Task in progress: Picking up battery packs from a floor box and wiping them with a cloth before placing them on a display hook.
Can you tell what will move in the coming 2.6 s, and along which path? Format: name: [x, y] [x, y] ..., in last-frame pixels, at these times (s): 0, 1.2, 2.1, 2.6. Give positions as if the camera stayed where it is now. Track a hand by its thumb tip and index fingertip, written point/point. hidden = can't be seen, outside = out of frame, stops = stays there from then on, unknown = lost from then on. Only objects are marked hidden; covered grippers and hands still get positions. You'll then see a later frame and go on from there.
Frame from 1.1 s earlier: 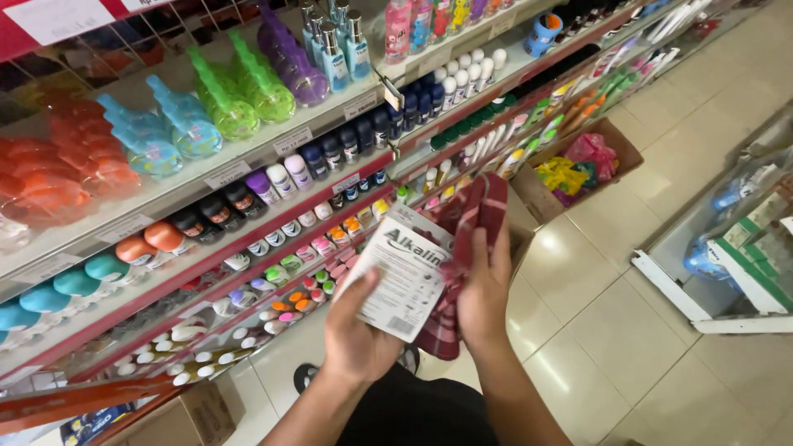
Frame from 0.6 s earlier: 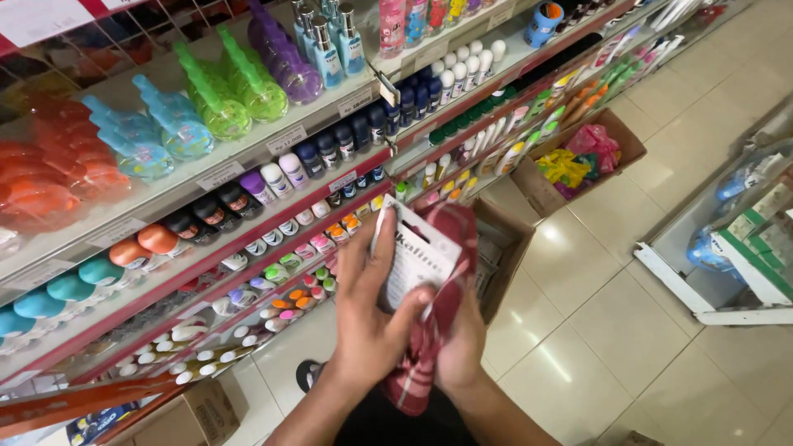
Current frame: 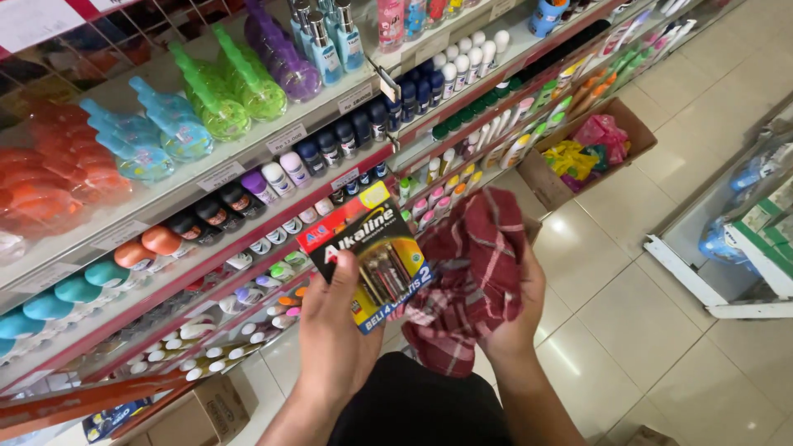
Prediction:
Alkaline battery pack: [368, 258] [304, 273] [53, 286] hidden
red plaid cloth: [468, 279] [421, 288] [209, 407] hidden
left hand: [337, 257]/[371, 242] [288, 300]/[297, 275] [21, 340]/[15, 308] unknown
right hand: [487, 259]/[477, 227] [428, 328]/[432, 306] [133, 314]/[127, 311] unknown

